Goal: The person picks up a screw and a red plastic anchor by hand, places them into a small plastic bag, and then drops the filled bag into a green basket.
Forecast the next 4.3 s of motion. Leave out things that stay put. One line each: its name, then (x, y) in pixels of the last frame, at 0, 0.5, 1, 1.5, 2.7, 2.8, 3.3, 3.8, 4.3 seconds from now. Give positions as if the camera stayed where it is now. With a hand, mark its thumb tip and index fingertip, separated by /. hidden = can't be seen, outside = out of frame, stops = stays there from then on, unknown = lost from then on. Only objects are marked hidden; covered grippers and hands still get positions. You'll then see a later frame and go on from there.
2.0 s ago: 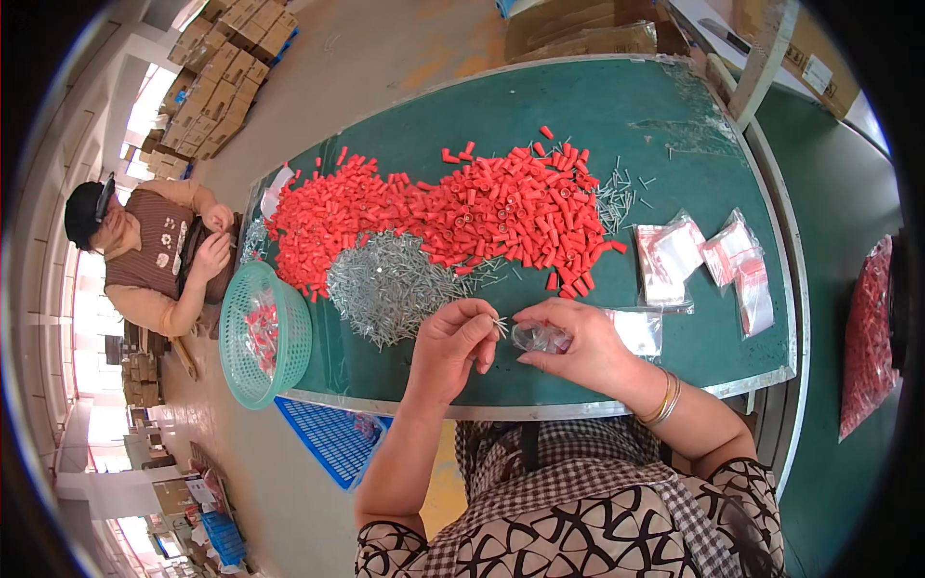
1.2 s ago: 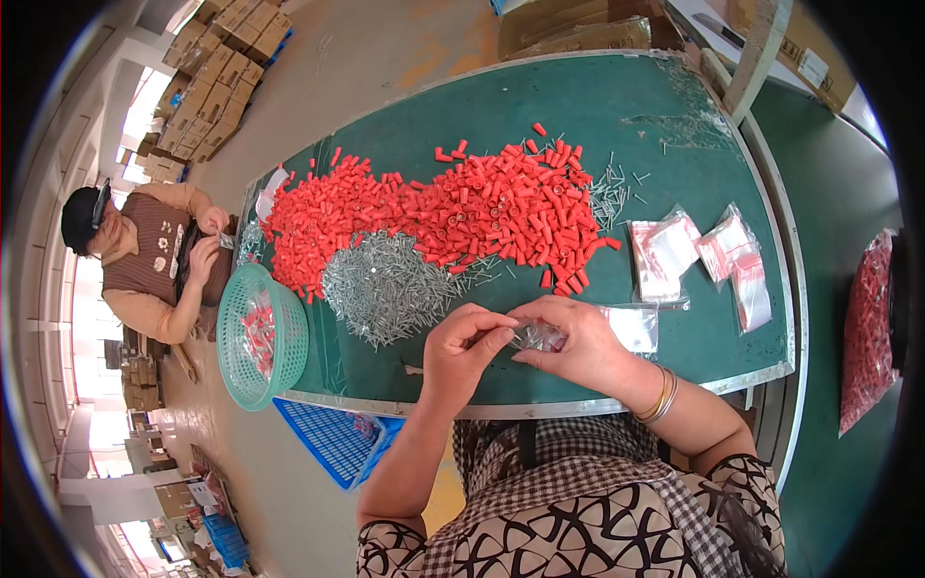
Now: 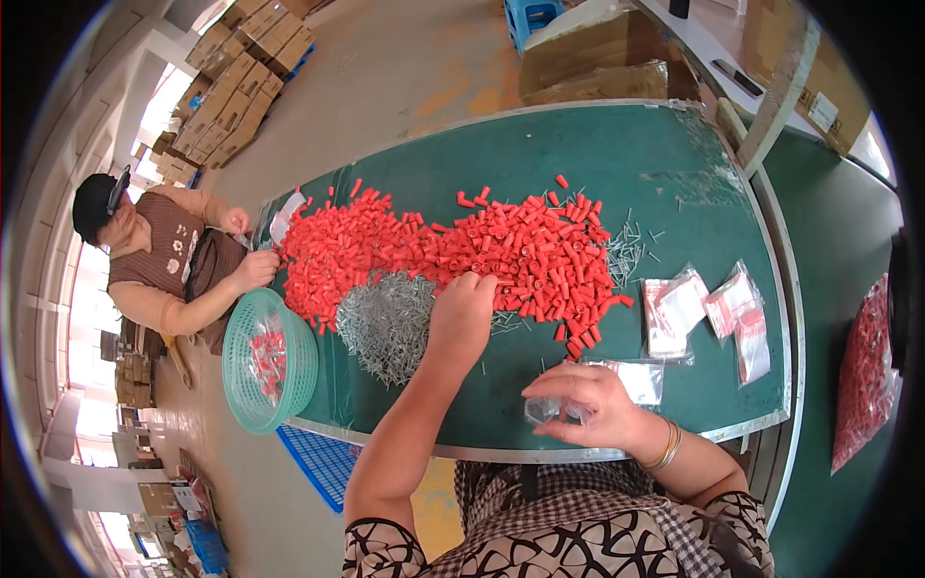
small clear plastic bag: (543, 410) (544, 393) (546, 380) (547, 378) (554, 370) (541, 372) (536, 381) (536, 383) (508, 395)
bunch of folded empty plastic bags: (578, 412) (574, 398) (574, 386) (574, 384) (580, 373) stops
red plastic anchor: hidden hidden (549, 379) (552, 377) (553, 373) hidden hidden hidden (516, 402)
left hand: (486, 298)/(489, 285) (489, 310)/(491, 287) (500, 347)/(505, 334) (505, 300)/(502, 289) (529, 377)/(529, 368) (522, 383)/(525, 373) (525, 383)/(527, 374) (519, 383)/(516, 379) (479, 401)/(478, 399)
right hand: (540, 434)/(532, 394) (539, 421)/(531, 382) (540, 401)/(536, 365) (540, 401)/(538, 366) (545, 379)/(546, 346) (548, 376)/(545, 365) (546, 380)/(542, 377) stops

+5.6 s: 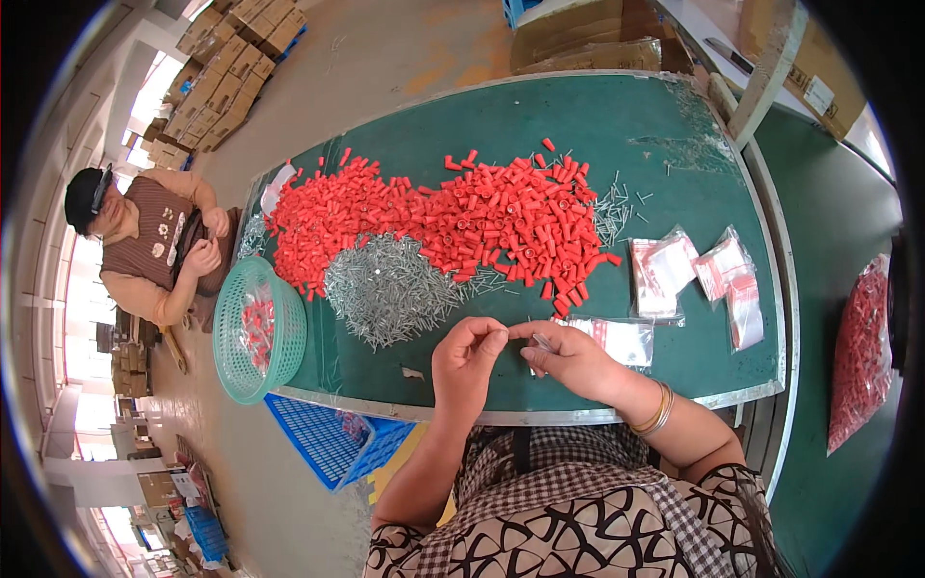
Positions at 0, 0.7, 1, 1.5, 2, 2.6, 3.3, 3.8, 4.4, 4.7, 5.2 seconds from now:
small clear plastic bag: hidden (501, 330) (522, 342) (519, 349) (516, 347) (507, 362) (509, 356) (513, 335) (516, 320) (508, 353) (525, 362)
bunch of folded empty plastic bags: (543, 345) (547, 349) (549, 350) (551, 347) (556, 347) (555, 345) (555, 344) (556, 349) (557, 350) (554, 355) (549, 364)
left hand: (504, 339)/(501, 331) (472, 330)/(473, 332) (509, 338)/(504, 339) (502, 355)/(502, 353) (507, 357)/(510, 349) (499, 352)/(503, 346) (503, 347)/(504, 342) (514, 348)/(508, 341) (502, 345)/(499, 348) (496, 353)/(492, 358) (503, 363)/(505, 365)
right hand: (525, 358)/(508, 332) (531, 358)/(534, 318) (524, 355)/(522, 336) (520, 354)/(518, 342) (521, 355)/(528, 358) (525, 344)/(520, 357) (527, 352)/(526, 353) (531, 348)/(535, 345) (531, 348)/(543, 346) (529, 381)/(501, 328) (518, 392)/(509, 346)

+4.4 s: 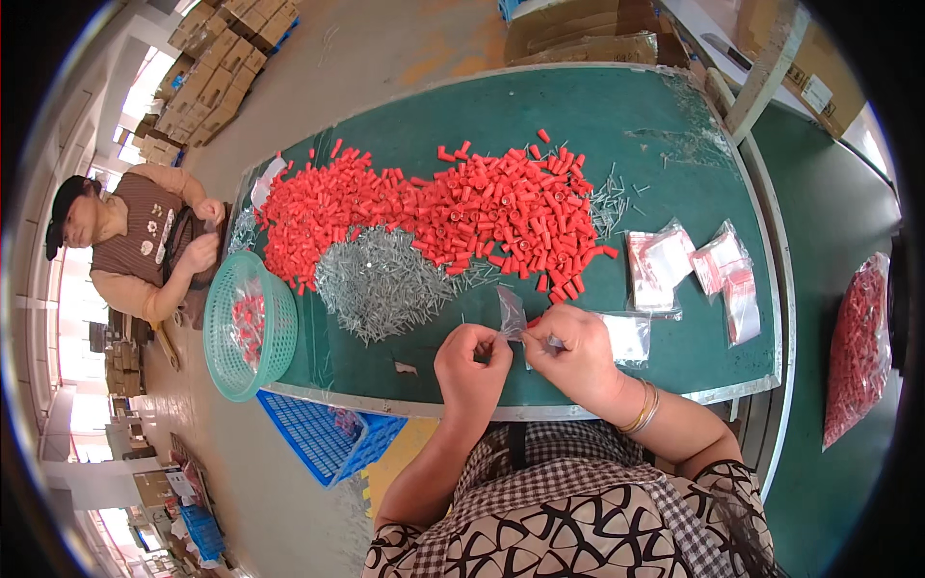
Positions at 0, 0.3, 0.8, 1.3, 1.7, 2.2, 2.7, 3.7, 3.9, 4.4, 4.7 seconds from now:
small clear plastic bag: (512, 314) (503, 347) (521, 356) (522, 351) (522, 345) (524, 333) (525, 335) (532, 340) (552, 315) (582, 279) (559, 294)
bunch of folded empty plastic bags: (554, 344) (551, 349) (546, 358) (547, 351) (548, 347) (549, 334) (549, 338) (558, 337) (578, 313) (610, 287) (584, 300)
pinch of silver screws: hidden hidden hidden hidden (472, 270) (495, 330) (498, 335) hidden hidden hidden hidden
left hand: (497, 338)/(494, 341) (491, 347)/(486, 352) (498, 357)/(500, 359) (479, 289)/(478, 285) (464, 269)/(464, 266) (484, 331)/(487, 324) (482, 336)/(484, 333) (482, 331)/(481, 321) (476, 329)/(476, 323) (512, 279)/(509, 263) (491, 280)/(491, 269)
right hand: (527, 341)/(539, 340) (524, 375)/(496, 321) (514, 387)/(505, 340) (513, 383)/(507, 336) (512, 378)/(509, 330) (511, 365)/(511, 317) (514, 366)/(511, 316) (518, 367)/(511, 318) (558, 338)/(535, 292) (566, 308)/(570, 252) (539, 324)/(545, 272)

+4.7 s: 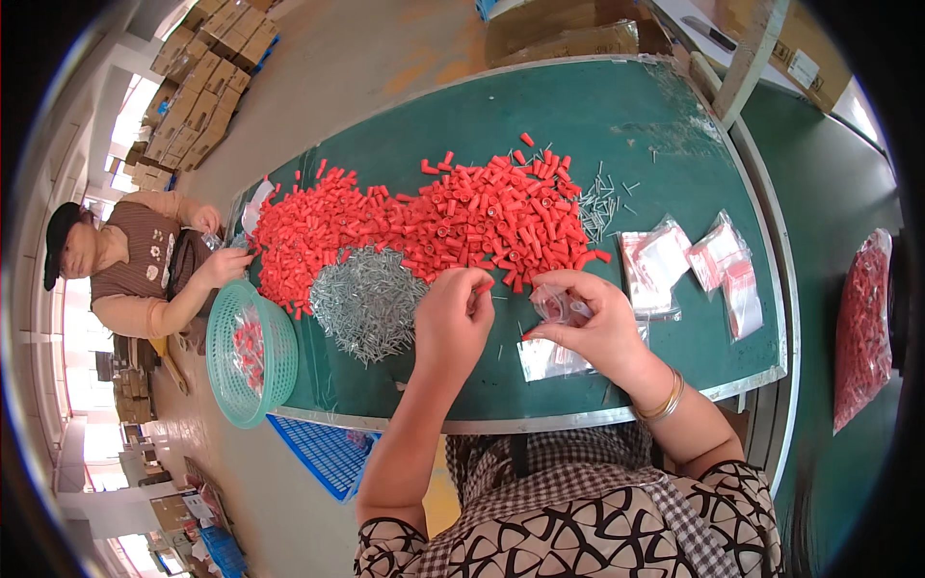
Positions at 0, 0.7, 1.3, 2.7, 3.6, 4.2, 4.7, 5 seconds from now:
small clear plastic bag: (554, 305) (540, 318) (542, 319) (521, 338) hidden hidden hidden hidden
bunch of folded empty plastic bags: (580, 309) (569, 320) (565, 321) (564, 332) (537, 332) (537, 341) (549, 340) (552, 342)
red plastic anchor: (473, 301) (543, 324) (542, 320) hidden hidden hidden hidden hidden
left hand: (485, 294)/(483, 283) (506, 285)/(506, 269) (513, 338)/(527, 318) (509, 343)/(507, 337) (348, 369)/(360, 356) (505, 350)/(501, 344) (491, 353)/(485, 351) (508, 351)/(504, 340)
right hand: (535, 336)/(537, 284) (525, 353)/(527, 299) (524, 347)/(527, 294) (531, 338)/(529, 336) (536, 346)/(505, 303) (520, 349)/(497, 317) (521, 346)/(513, 343) (522, 348)/(520, 345)

